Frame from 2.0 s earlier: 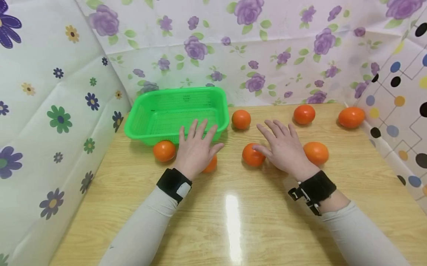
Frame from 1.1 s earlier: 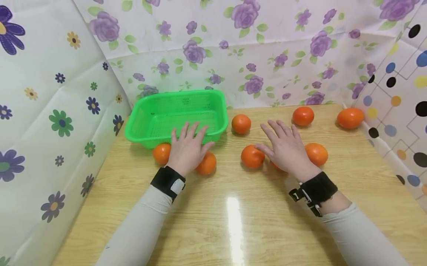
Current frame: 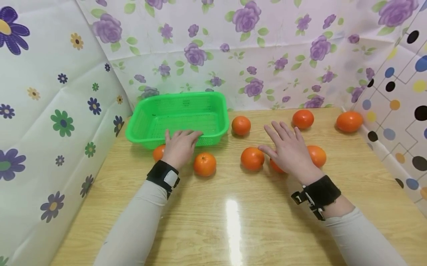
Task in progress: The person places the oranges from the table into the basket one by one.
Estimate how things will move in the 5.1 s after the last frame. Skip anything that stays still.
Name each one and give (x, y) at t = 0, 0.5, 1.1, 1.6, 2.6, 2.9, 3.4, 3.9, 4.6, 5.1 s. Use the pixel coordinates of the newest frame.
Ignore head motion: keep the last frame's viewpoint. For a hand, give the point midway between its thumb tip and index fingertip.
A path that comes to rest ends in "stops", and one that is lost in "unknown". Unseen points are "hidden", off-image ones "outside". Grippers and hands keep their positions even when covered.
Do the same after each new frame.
green plastic basket: (179, 119) (188, 119) (201, 119) (212, 119) (221, 119) stops
orange: (241, 126) (242, 126) (253, 126) (266, 129) hidden hidden hidden (295, 144) stops
left hand: (199, 136) (208, 136) (223, 137) (236, 137) (246, 138) unknown

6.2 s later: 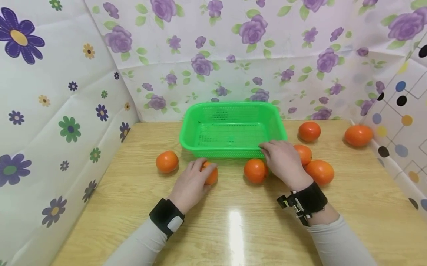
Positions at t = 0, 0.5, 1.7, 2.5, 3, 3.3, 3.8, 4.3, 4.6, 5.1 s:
orange: (207, 174) (212, 171) (208, 130) (208, 125) (206, 126) (205, 127) (206, 135) stops
left hand: (211, 174) (215, 171) (211, 129) (211, 122) (209, 124) (209, 126) (210, 132) stops

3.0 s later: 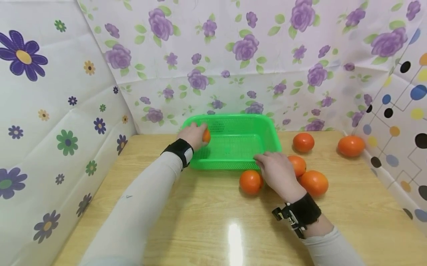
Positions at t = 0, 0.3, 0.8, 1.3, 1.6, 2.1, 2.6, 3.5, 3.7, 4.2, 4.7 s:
orange: (202, 137) (201, 138) (202, 146) stops

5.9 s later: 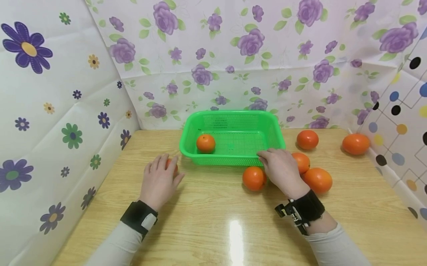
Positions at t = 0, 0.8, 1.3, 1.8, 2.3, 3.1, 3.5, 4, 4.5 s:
orange: (167, 168) (167, 168) (165, 167) (165, 167) (165, 162) (169, 153) (173, 149) (180, 144) (186, 142)
left hand: (179, 165) (174, 167) (170, 166) (169, 165) (170, 161) (172, 153) (176, 149) (183, 145) (190, 142)

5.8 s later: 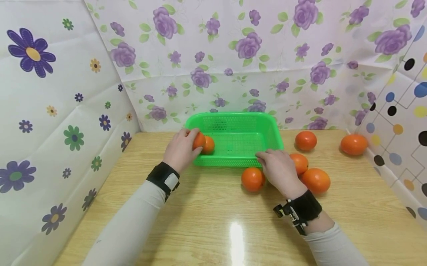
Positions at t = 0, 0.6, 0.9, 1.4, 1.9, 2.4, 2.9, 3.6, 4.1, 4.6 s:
orange: (195, 140) (197, 144) (198, 146) (201, 148) (202, 149) stops
left hand: (199, 139) (201, 141) (201, 142) (203, 143) (204, 145) (205, 146) (206, 147) (204, 144) (206, 140) (208, 143)

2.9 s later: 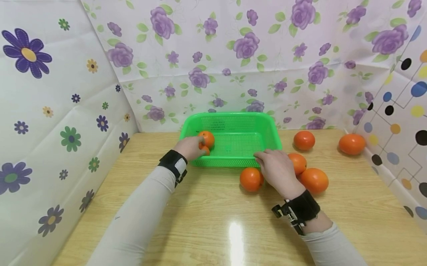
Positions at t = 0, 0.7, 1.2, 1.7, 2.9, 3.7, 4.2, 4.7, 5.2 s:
left hand: (204, 148) (202, 144) (204, 140) (206, 143) (202, 154) (213, 159) (234, 173) (246, 180) (250, 182)

